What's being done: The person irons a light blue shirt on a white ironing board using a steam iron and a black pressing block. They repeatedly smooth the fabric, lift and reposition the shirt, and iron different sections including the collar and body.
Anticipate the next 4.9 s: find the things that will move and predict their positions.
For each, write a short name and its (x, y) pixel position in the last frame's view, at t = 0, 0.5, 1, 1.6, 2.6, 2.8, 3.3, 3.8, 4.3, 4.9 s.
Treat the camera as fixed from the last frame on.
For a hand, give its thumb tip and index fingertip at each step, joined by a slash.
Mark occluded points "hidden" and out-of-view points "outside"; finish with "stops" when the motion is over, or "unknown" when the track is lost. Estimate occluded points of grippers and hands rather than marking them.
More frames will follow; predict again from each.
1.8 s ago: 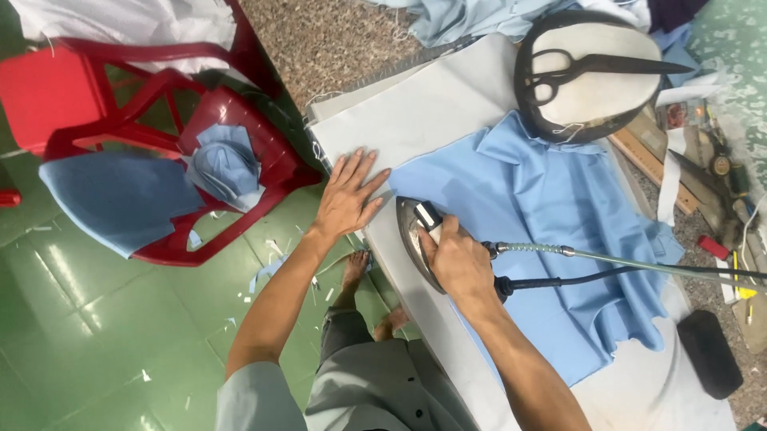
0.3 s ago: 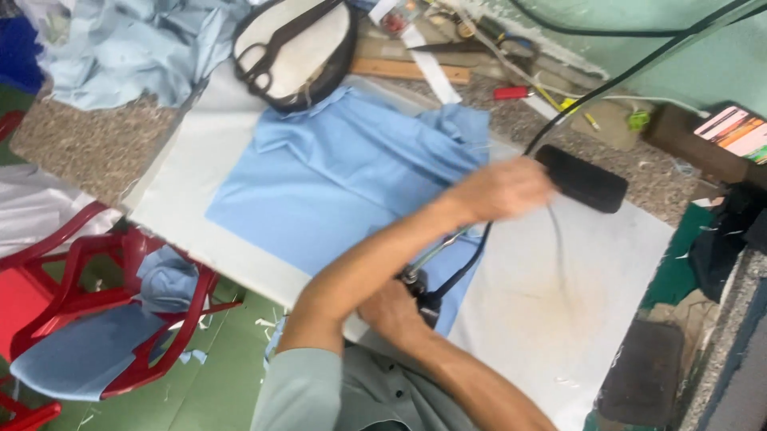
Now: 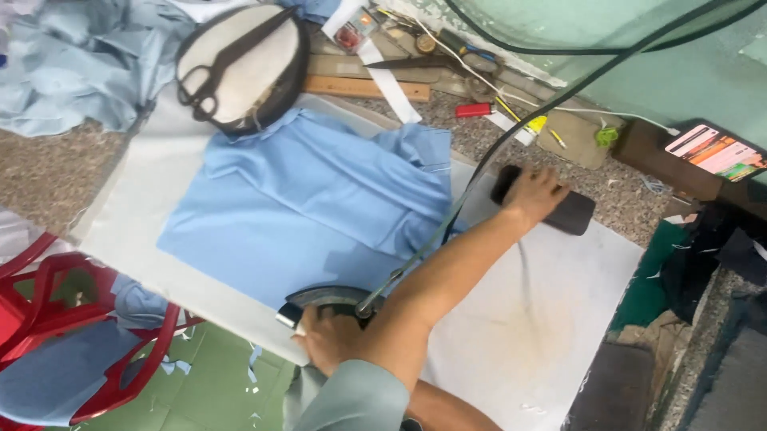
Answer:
steam iron: (330, 314) (294, 306) (250, 297) (148, 198) (146, 155) (168, 167) (291, 245) (294, 289) (197, 262) (181, 253)
black pressing block: (544, 200) (565, 234) (132, 320) (161, 267) (174, 241) (156, 249) (195, 186) (190, 176) stops
left hand: (538, 208)/(569, 186) (550, 242)/(581, 228) (129, 335)/(121, 308) (156, 286)/(158, 264) (174, 258)/(168, 230) (156, 265)/(147, 237) (194, 209)/(190, 179) (175, 194)/(168, 168) (153, 254)/(144, 231) (164, 251)/(151, 222)
right hand: (294, 340)/(315, 316) (275, 353)/(298, 330) (216, 309)/(244, 291) (118, 201)/(148, 192) (116, 152)/(142, 144) (133, 152)/(162, 150) (270, 215)/(302, 226) (273, 276)/(304, 278) (169, 264)/(203, 248) (155, 259)/(189, 243)

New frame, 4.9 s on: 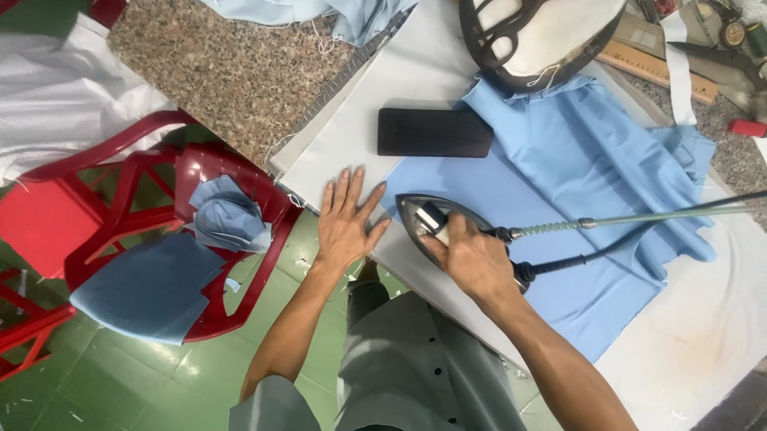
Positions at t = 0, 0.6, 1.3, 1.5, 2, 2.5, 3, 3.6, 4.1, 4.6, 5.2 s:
steam iron: (453, 237) (393, 198) (409, 214) (408, 217) (400, 187) (433, 130) (449, 113) (574, 288) (658, 353) (695, 337) (657, 365)
black pressing block: (434, 133) (434, 133) (393, 95) (279, 149) (342, 244) (371, 201) (377, 202) (478, 214) (583, 295) (602, 357) (555, 353)
left hand: (392, 218)/(386, 183) (290, 164)/(283, 129) (373, 143)/(378, 89) (309, 190)/(268, 139) (353, 271)/(337, 241) (381, 224)/(382, 193) (388, 222)/(385, 192) (463, 231)/(476, 204) (559, 308)/(575, 280) (573, 364)/(598, 345) (518, 356)/(555, 349)
right hand: (427, 239)/(453, 224) (362, 202)/(392, 191) (373, 215)/(402, 208) (372, 214)/(400, 209) (359, 186)/(386, 178) (396, 123)/(426, 122) (418, 87)/(454, 83) (561, 258)/(569, 267) (669, 329)/(668, 343) (700, 311)/(703, 326) (674, 342)/(674, 355)

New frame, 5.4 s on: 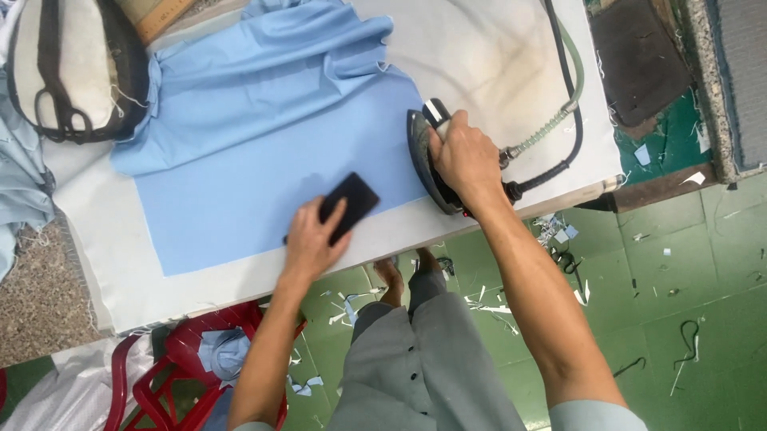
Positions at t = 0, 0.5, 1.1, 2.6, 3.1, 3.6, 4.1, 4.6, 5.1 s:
steam iron: (451, 157) (397, 193) (302, 226) (436, 196) (439, 191) (439, 192) (430, 192) (313, 227) (161, 272)
black pressing block: (334, 213) (163, 258) (161, 285) (161, 285) (161, 285) (161, 285) (161, 285) (134, 279) (35, 301)
left hand: (348, 234)/(345, 202) (220, 256)/(195, 242) (472, 179)/(428, 176) (535, 179)/(518, 174) (545, 188)/(531, 181) (553, 197)/(541, 192) (420, 252)/(419, 255) (214, 250)/(175, 243) (100, 276)/(65, 271)
right hand: (428, 131)/(451, 136) (373, 216)/(393, 194) (287, 259)/(285, 235) (413, 220)/(421, 194) (416, 211)/(427, 181) (414, 211)/(426, 184) (413, 214)/(426, 185) (293, 250)/(313, 225) (136, 300)/(161, 274)

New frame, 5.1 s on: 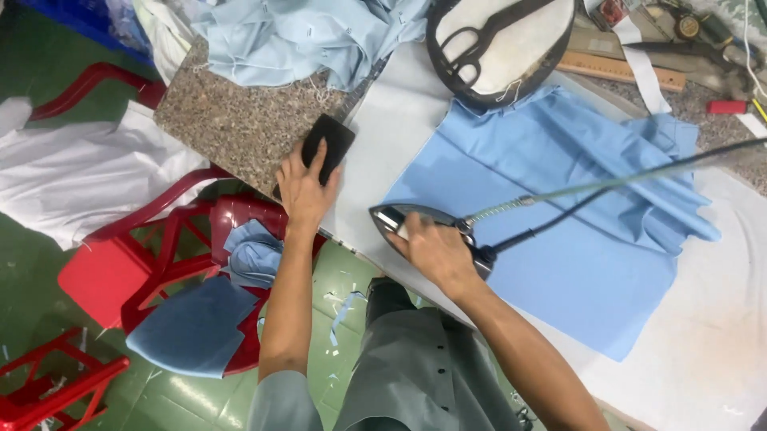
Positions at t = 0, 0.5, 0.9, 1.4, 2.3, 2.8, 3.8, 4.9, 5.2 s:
steam iron: (427, 237) (494, 264) (637, 332) (685, 309) (689, 286) (591, 291) (631, 324) outside outside
black pressing block: (316, 157) (407, 208) (567, 324) (640, 356) (590, 303) (470, 189) (476, 203) (662, 343) (659, 341)
left hand: (339, 168)/(327, 142) (399, 225)/(407, 197) (535, 335)/(568, 326) (608, 372)/(636, 361) (560, 317)/(595, 302) (466, 202)/(468, 177) (469, 217)/(484, 191) (649, 357)/(665, 330) (649, 355)/(664, 327)
right hand: (392, 237)/(417, 233) (471, 256)/(487, 257) (643, 313)/(658, 323) (691, 295)/(707, 304) (708, 260)/(720, 273) (604, 269)/(613, 279) (650, 303)/(652, 313) outside (761, 362)/outside

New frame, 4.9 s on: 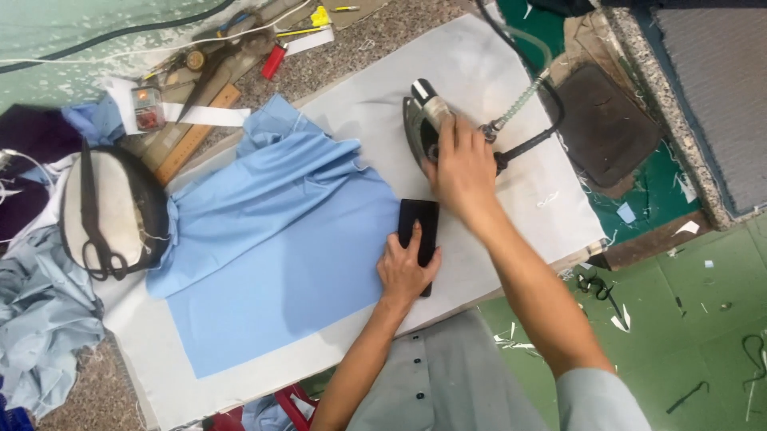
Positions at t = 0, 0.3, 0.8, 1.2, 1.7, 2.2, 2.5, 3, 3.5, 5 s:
black pressing block: (416, 244) (414, 243) (410, 252) (219, 340) (142, 373) (127, 375) stops
light blue shirt: (276, 239) (276, 239) (276, 239) (276, 239) (276, 239) (279, 241) (299, 259) (293, 255) (309, 248) (304, 247)
left hand: (437, 251)/(419, 226) (436, 250)/(417, 224) (423, 268)/(414, 237) (231, 359)/(216, 341) (154, 384)/(133, 374) (238, 321)/(203, 310) (265, 361)/(235, 347) (237, 289)/(211, 274) (237, 245)/(209, 230) (286, 336)/(253, 322)
right hand: (431, 153)/(444, 118) (457, 193)/(469, 174) (540, 243)/(568, 231) (388, 294)/(396, 275) (364, 290)/(370, 269) (363, 257)/(366, 225) (399, 301)/(400, 273) (340, 211)/(347, 183) (339, 169)/(350, 135) (435, 196)/(443, 160)

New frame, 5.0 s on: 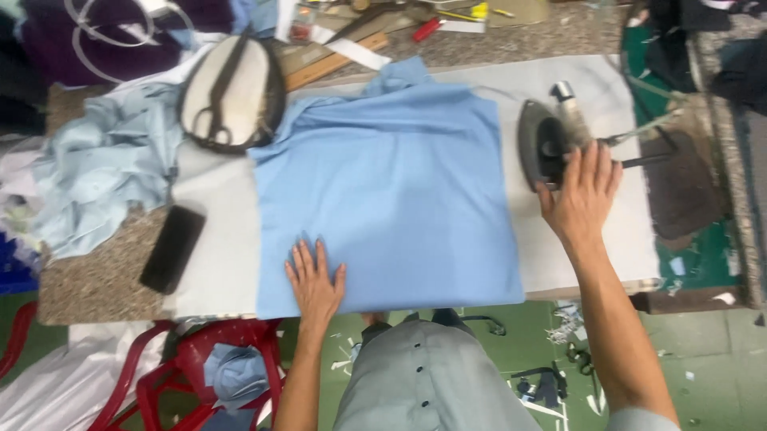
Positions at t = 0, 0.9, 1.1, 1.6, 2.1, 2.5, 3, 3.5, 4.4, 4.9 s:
steam iron: (558, 138) (542, 179) (447, 232) (264, 240) (221, 206) (235, 209) (255, 216) (240, 187) (252, 178) (400, 197)
black pressing block: (173, 249) (173, 249) (173, 249) (173, 249) (173, 249) (172, 250) (281, 308) (261, 264) (258, 265) (276, 196)
left hand: (345, 267)/(321, 242) (393, 273)/(375, 248) (329, 270)/(304, 249) (252, 276)/(223, 268) (253, 280)/(224, 277) (189, 258)/(164, 238) (297, 312)/(272, 294) (274, 272)/(254, 250) (272, 268)/(252, 249) (292, 208)/(273, 186)
right hand: (540, 187)/(571, 153) (527, 166)/(545, 148) (440, 231)/(452, 206) (262, 259)/(267, 235) (226, 223)/(234, 200) (231, 226)/(238, 202) (233, 236)/(246, 213) (227, 215)/(240, 197) (228, 177)/(251, 161) (379, 176)/(404, 178)

